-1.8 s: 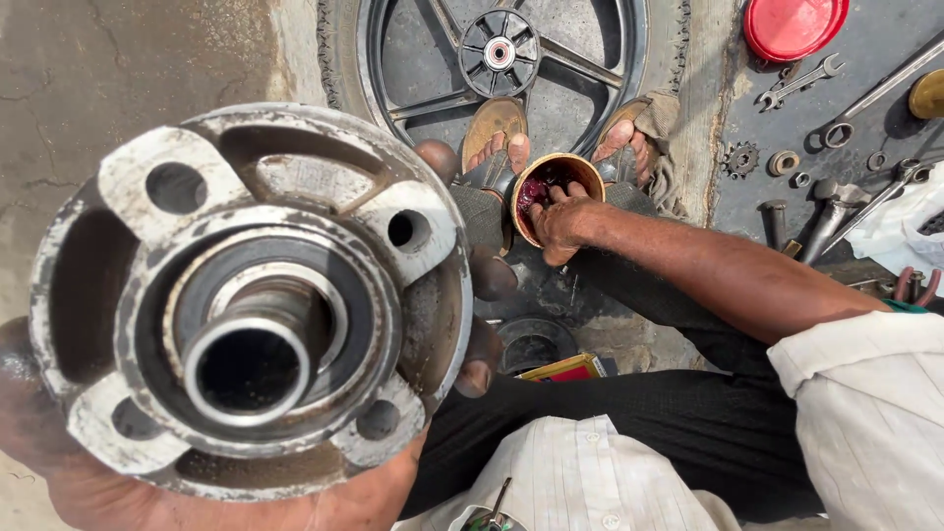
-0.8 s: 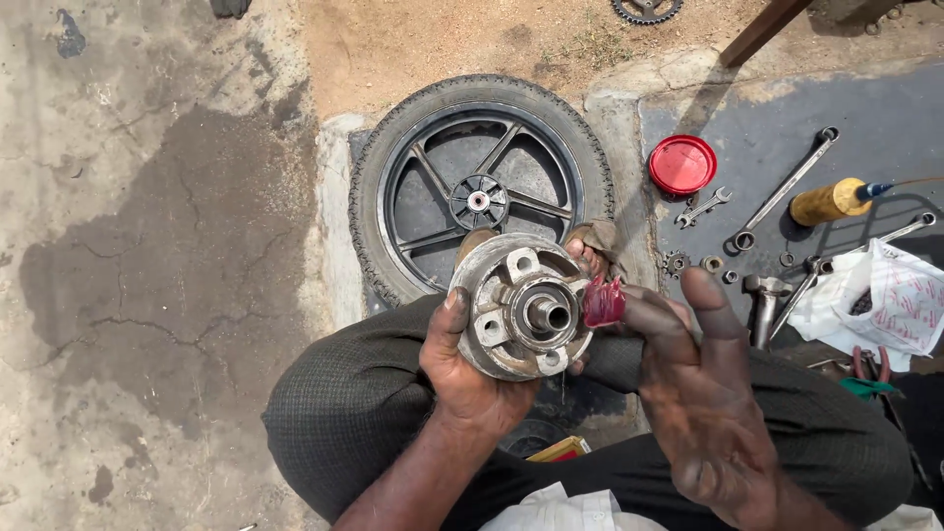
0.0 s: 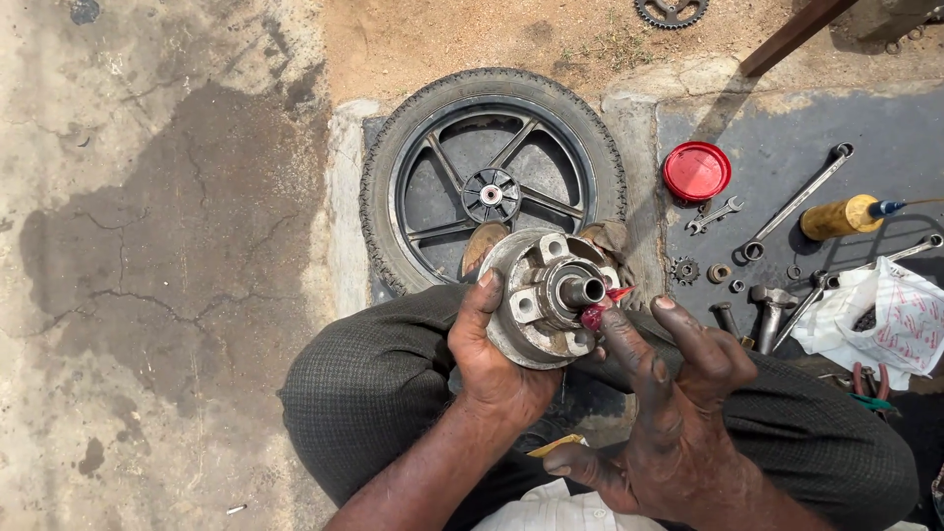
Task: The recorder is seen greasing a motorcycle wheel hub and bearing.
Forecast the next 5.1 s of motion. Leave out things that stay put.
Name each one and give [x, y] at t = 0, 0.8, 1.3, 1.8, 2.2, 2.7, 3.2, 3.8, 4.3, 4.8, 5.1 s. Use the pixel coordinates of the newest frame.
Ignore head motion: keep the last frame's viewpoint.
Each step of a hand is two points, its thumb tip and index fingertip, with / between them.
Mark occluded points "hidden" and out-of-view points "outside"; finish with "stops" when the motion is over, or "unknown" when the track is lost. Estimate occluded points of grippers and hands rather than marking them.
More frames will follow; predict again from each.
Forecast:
round silver metal wheel hub with bearing: [546, 298] [563, 285] [580, 315] [576, 301] [574, 286] [560, 282] [569, 297] [578, 303] [571, 286] [605, 304] [587, 296]
left hand: [482, 276]/[548, 252] [562, 329]/[533, 263] [541, 280]/[587, 265] [563, 287]/[588, 275] [592, 300]/[560, 260] [541, 290]/[548, 254] [526, 285]/[554, 256] [522, 285]/[566, 254] [555, 315]/[553, 260] [632, 348]/[586, 275] [593, 336]/[569, 273]
right hand: [547, 470]/[640, 333] [809, 443]/[743, 285] [675, 440]/[737, 252] [604, 450]/[611, 288] [563, 427]/[644, 262] [578, 440]/[677, 294] [686, 419]/[693, 291] [651, 426]/[748, 298] [625, 458]/[725, 309] [811, 356]/[712, 265] [941, 366]/[791, 250]

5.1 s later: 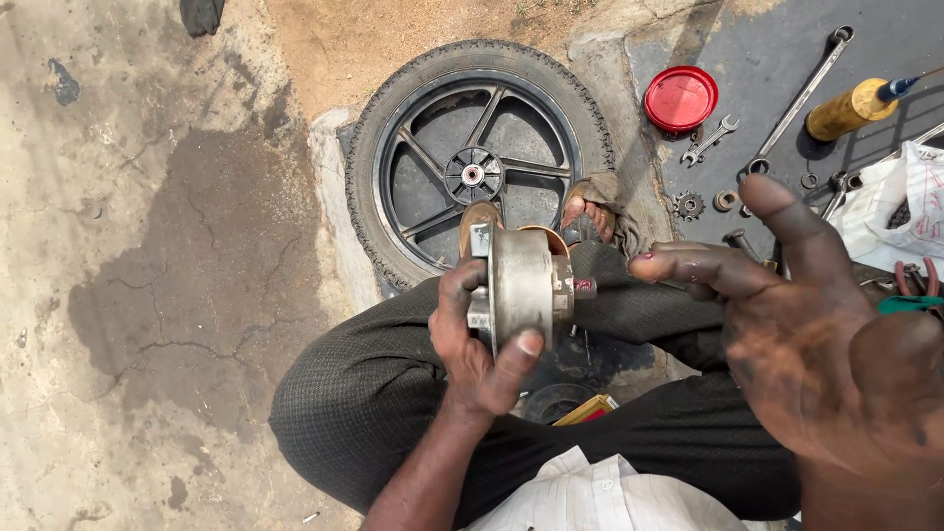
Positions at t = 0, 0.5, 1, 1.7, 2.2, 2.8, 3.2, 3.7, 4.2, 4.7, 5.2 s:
round silver metal wheel hub with bearing: [522, 288] [542, 308] [536, 309] [321, 287] [344, 304] [396, 291] [424, 297] [438, 299] [444, 306] [445, 302] [420, 288]
left hand: [532, 330]/[502, 265] [486, 286]/[542, 267] [472, 273]/[546, 255] [225, 327]/[286, 266] [250, 339]/[305, 273] [306, 306]/[396, 230] [341, 296]/[415, 245] [358, 287]/[424, 236] [358, 287]/[439, 238] [366, 287]/[443, 251] [410, 337]/[401, 268]
right hand: [865, 320]/[717, 198] [646, 432]/[652, 242] [613, 428]/[630, 289] [559, 315]/[522, 265] [544, 330]/[534, 308] [558, 376]/[560, 202] [503, 473]/[491, 247] [540, 386]/[465, 368] [497, 461]/[455, 280] [536, 416]/[454, 354] [501, 455]/[528, 262]

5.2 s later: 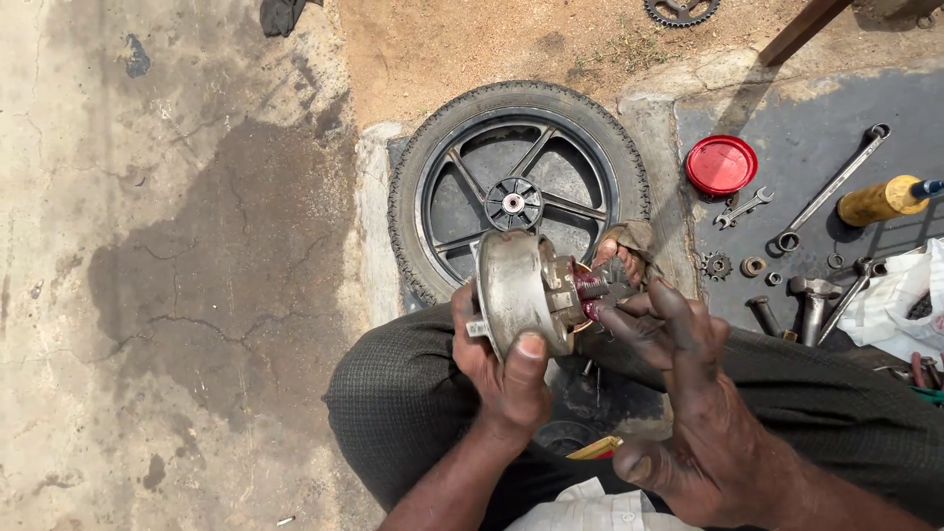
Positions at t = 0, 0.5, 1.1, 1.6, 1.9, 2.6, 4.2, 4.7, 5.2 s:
round silver metal wheel hub with bearing: [531, 294] [573, 309] [556, 291] [552, 282] [543, 286] [556, 306] hidden hidden [517, 263]
flanged metal spacer collar: [752, 267] [752, 267] [752, 267] [752, 267] [752, 267] [752, 267] [760, 249] [807, 252] [751, 281]
left hand: [523, 337]/[507, 273] [610, 349]/[551, 282] [512, 279]/[543, 256] [555, 307]/[540, 268] [514, 292]/[527, 249] [491, 284]/[556, 259] unknown
right hand: [618, 463]/[666, 283] [646, 411]/[653, 248] [632, 466]/[725, 291] [553, 415]/[653, 266] [572, 414]/[646, 280] [608, 426]/[676, 281] [760, 269]/[772, 243] [828, 256]/[801, 245] [738, 292]/[757, 280]

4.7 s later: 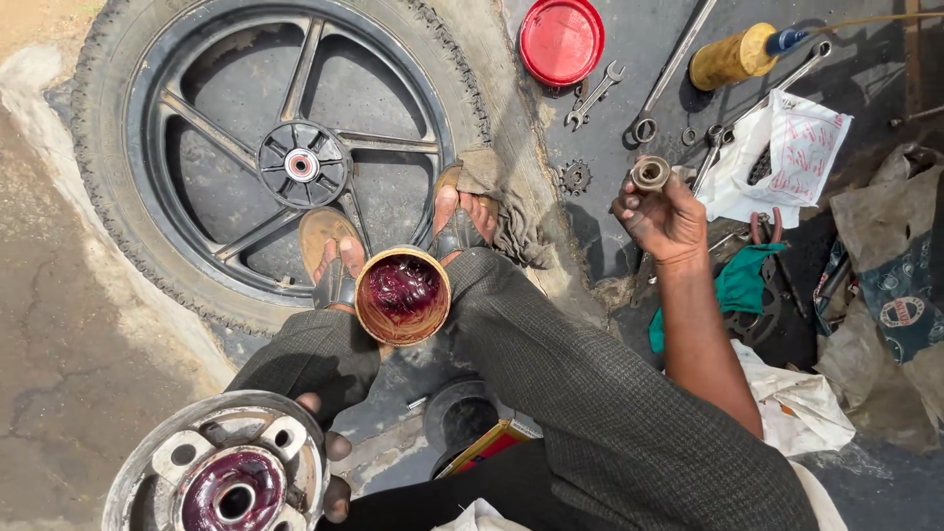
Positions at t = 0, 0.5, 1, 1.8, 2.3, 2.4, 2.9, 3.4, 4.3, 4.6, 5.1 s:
flanged metal spacer collar: [649, 174] [598, 201] [538, 493] outside outside outside outside outside outside outside outside
right hand: [672, 172]/[642, 159] [587, 218]/[604, 197] outside/[523, 452] outside outside outside outside outside outside outside outside

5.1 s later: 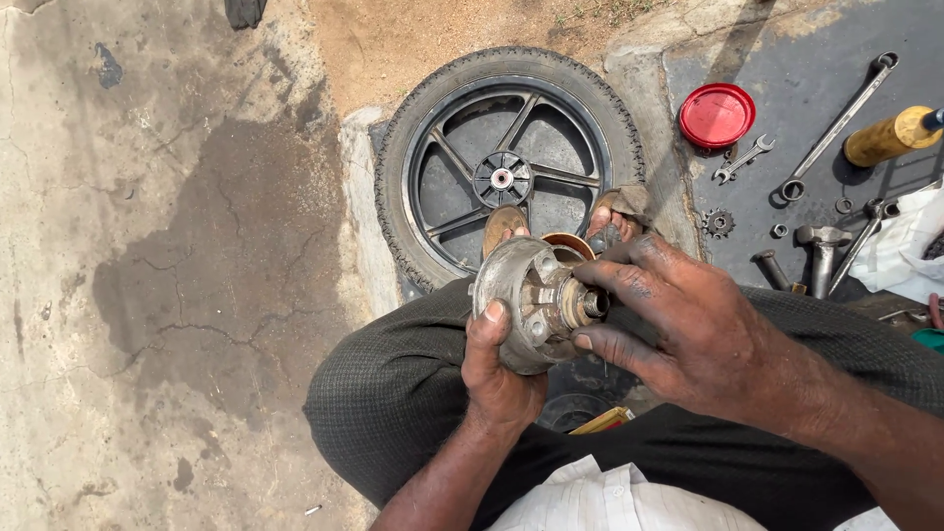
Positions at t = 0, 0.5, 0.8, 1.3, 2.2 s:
round silver metal wheel hub with bearing: [531, 305] [537, 311] [545, 318] [534, 308] [625, 225]
flanged metal spacer collar: [578, 302] [579, 319] [571, 334] [572, 311] hidden
left hand: [490, 312]/[529, 267] [492, 313]/[532, 255] [484, 305]/[534, 251] [484, 305]/[528, 250] [571, 297]/[542, 232]
right hand: [586, 354]/[580, 274] [586, 368]/[582, 286] [598, 385]/[582, 303] [587, 359]/[595, 273] [664, 250]/[631, 223]

